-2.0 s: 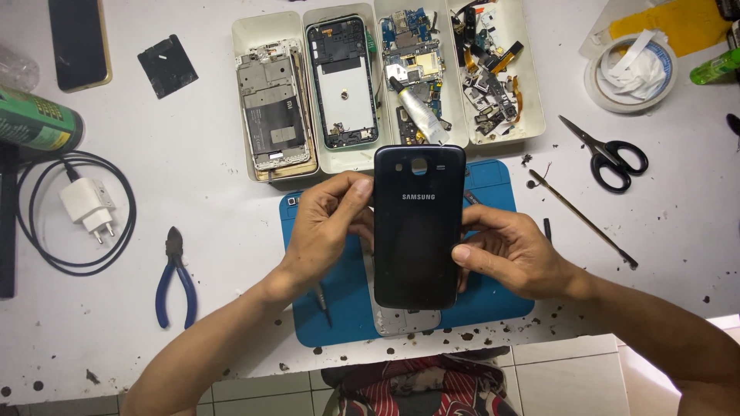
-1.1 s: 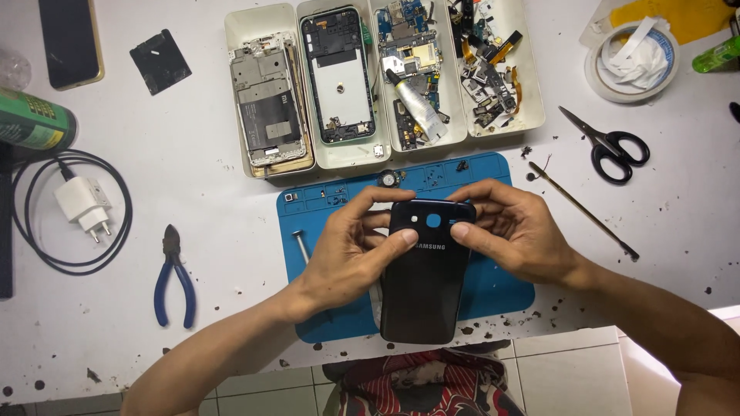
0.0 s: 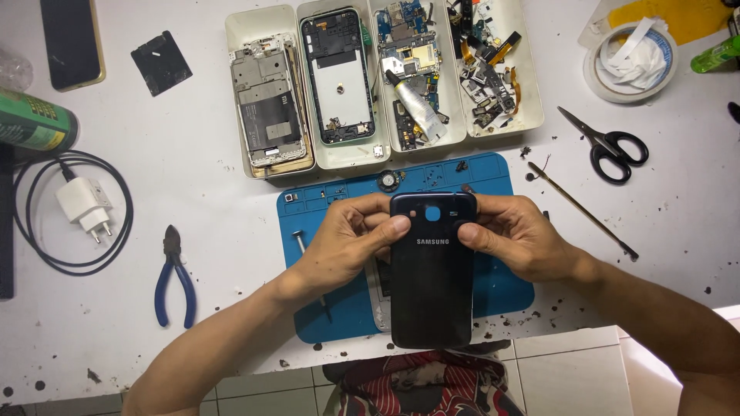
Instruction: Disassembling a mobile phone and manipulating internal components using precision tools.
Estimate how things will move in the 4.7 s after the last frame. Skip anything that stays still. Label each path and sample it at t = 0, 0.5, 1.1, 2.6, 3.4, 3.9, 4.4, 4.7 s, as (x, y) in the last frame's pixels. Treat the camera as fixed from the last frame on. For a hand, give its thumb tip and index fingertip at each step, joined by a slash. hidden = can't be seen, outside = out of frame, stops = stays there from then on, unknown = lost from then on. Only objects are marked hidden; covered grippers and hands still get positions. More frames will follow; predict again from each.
black Samsung phone back cover: (432, 270) (436, 246) (437, 242) (431, 213) (431, 212) (305, 243) (238, 231) (234, 246)
left hand: (401, 223)/(410, 219) (415, 247)/(422, 243) (415, 246)/(425, 243) (390, 211)/(402, 207) (392, 210)/(399, 208) (299, 243)/(290, 229) (253, 245)/(250, 241) (257, 243)/(255, 238)
right hand: (456, 223)/(436, 220) (477, 210)/(455, 200) (463, 228)/(440, 213) (461, 226)/(446, 217) (466, 219)/(449, 211) (479, 197)/(446, 197) (479, 195)/(446, 201) (506, 191)/(474, 196)

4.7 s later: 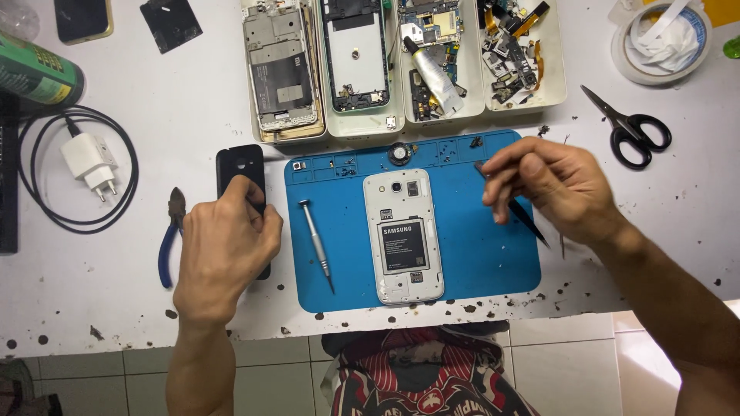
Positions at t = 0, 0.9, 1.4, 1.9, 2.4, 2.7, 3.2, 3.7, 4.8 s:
small black-handled screwdriver: hidden (559, 204) (514, 163) (489, 167) (496, 143) (500, 139) (500, 142) (490, 172) (472, 186)
left hand: (264, 209)/(262, 204) (290, 213)/(279, 204) (369, 221)/(366, 217) (365, 219)/(364, 216) (338, 185)/(351, 177) (330, 176)/(332, 174) (319, 174)/(318, 172) (315, 171)/(312, 168) (321, 182)/(326, 180)
right hand: (525, 165)/(490, 171) (558, 218)/(570, 209) (530, 163)/(516, 178) (496, 153)/(472, 149) (507, 130)/(470, 136) (509, 136)/(492, 143) (505, 149)/(489, 137) (493, 183)/(488, 170) (473, 196)/(457, 159)

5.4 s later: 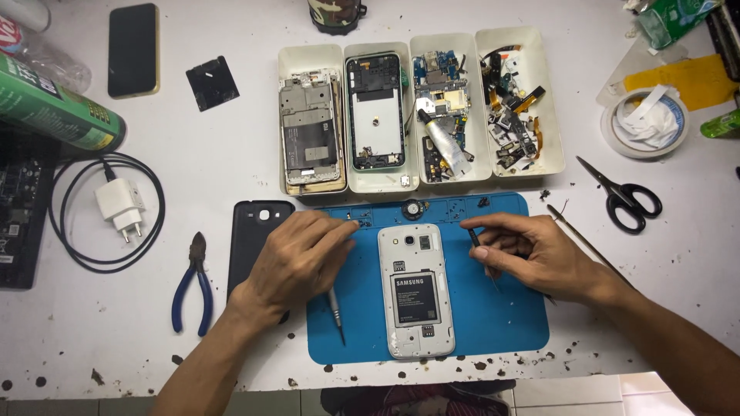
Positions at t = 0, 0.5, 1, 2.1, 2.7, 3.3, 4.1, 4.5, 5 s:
silver precision screwdriver: (333, 300) (333, 300) (333, 300) (333, 300) (359, 282) (352, 273) (338, 284) (344, 305) (344, 305)
small black-handled screwdriver: (478, 245) (478, 245) (483, 233) (480, 247) (472, 261) (477, 266) stops
black tweezers: (547, 297) (547, 297) (547, 297) (547, 297) (547, 297) (547, 297) (524, 238) (496, 201) (485, 201)
left hand: (352, 237)/(359, 227) (415, 259)/(417, 216) (410, 260)/(415, 221) (331, 245)/(367, 237) (331, 276)/(351, 267) (323, 262)/(345, 259) (320, 265)/(343, 264) (356, 262)/(375, 254) (358, 265)/(372, 256)
right hand: (481, 253)/(464, 223) (479, 248)/(464, 219) (486, 230)/(486, 208) (481, 251)/(478, 242) (469, 274)/(472, 259) (550, 230)/(553, 210) (529, 275)/(531, 267) (476, 215)/(471, 201) (470, 216)/(465, 206)

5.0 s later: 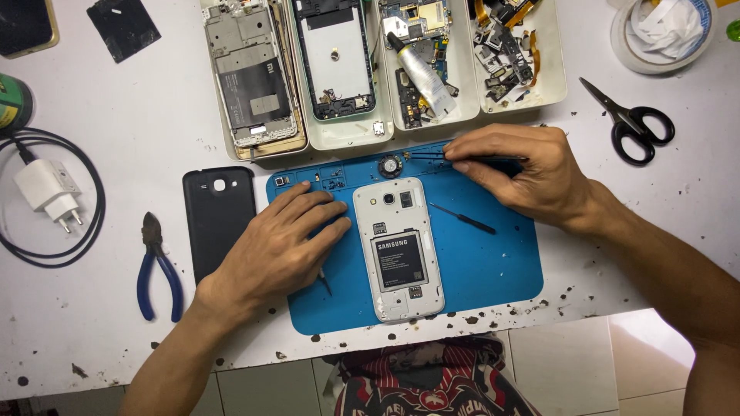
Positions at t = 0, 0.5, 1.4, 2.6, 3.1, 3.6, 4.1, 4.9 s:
silver precision screwdriver: (323, 277) (323, 277) (323, 277) (323, 277) (323, 277) (313, 267) (477, 166) (522, 137)
black tweezers: (468, 157) (532, 118) (606, 95) (643, 86) (625, 82) (617, 82) (631, 90) (628, 102)
tiny phone component: (406, 155) (438, 130) (532, 125) (559, 121) (555, 132) (545, 131) stops
left hand: (333, 233)/(348, 222) (335, 232)/(347, 222) (345, 234)/(349, 223) (345, 233)/(349, 224) (346, 235)/(349, 224) (293, 270)/(315, 255) (424, 171)/(461, 157) (479, 136)/(498, 130)
right hand: (455, 167)/(448, 155) (508, 128)/(507, 113) (579, 103)/(574, 93) (635, 80)/(655, 63) (580, 96)/(607, 68) (572, 96)/(596, 72) (598, 87)/(621, 73) (600, 96)/(623, 76)

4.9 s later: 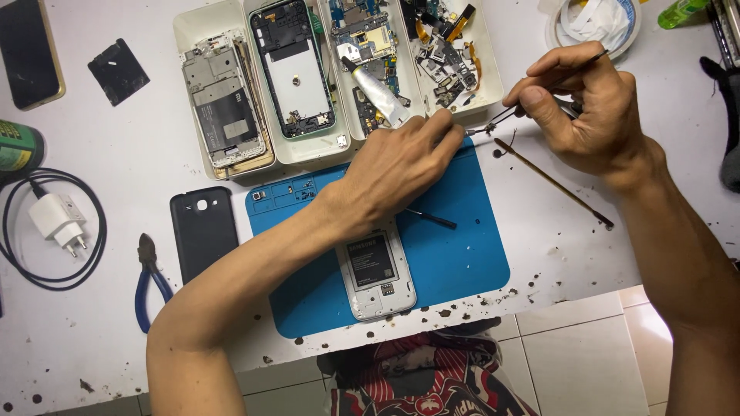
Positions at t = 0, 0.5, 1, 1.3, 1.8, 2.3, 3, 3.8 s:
silver precision screwdriver: (465, 134) (467, 129) (409, 132) (307, 203) (278, 254) (281, 258) (275, 264) (253, 244)
black tweezers: (543, 92) (545, 90) (560, 92) (484, 159) (470, 175) (462, 194) (381, 216) (316, 281)
left hand: (430, 137)/(444, 130) (434, 132)/(447, 127) (376, 148)/(413, 121) (289, 211)/(299, 194) (279, 269)/(295, 255) (287, 269)/(297, 266) (288, 270)/(293, 268) (266, 242)/(280, 253)
right hand: (523, 90)/(540, 70) (521, 90)/(535, 69) (525, 102)/(536, 80) (468, 167)/(465, 156) (452, 185)/(445, 163) (451, 219)/(445, 177) (369, 251)/(363, 238) (307, 268)/(309, 263)

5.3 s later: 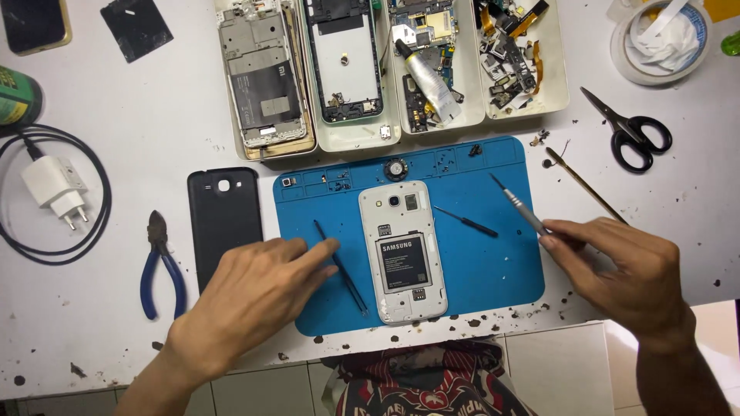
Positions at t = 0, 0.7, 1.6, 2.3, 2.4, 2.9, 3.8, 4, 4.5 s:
silver precision screwdriver: (526, 213) (577, 202) (574, 188) stops
small black-handled screwdriver: (468, 223) (468, 223) (468, 220) (431, 177) stops
black tweezers: (341, 268) (335, 271) (338, 266) (339, 295) stops
left hand: (330, 272)/(328, 247) (341, 268)/(327, 257) (344, 268)/(348, 259) (401, 235)/(397, 180) (401, 233)/(397, 180) (401, 231)/(397, 180) (403, 237)/(397, 182) (401, 233)/(398, 182) (400, 229)/(398, 181)
right hand: (543, 248)/(548, 224) (579, 219)/(588, 221) (479, 229)/(476, 214) (445, 188)/(434, 170) (444, 188)/(432, 169) (446, 189)/(431, 173) (440, 184)/(429, 167) (448, 186)/(434, 167) (442, 189)/(429, 171)

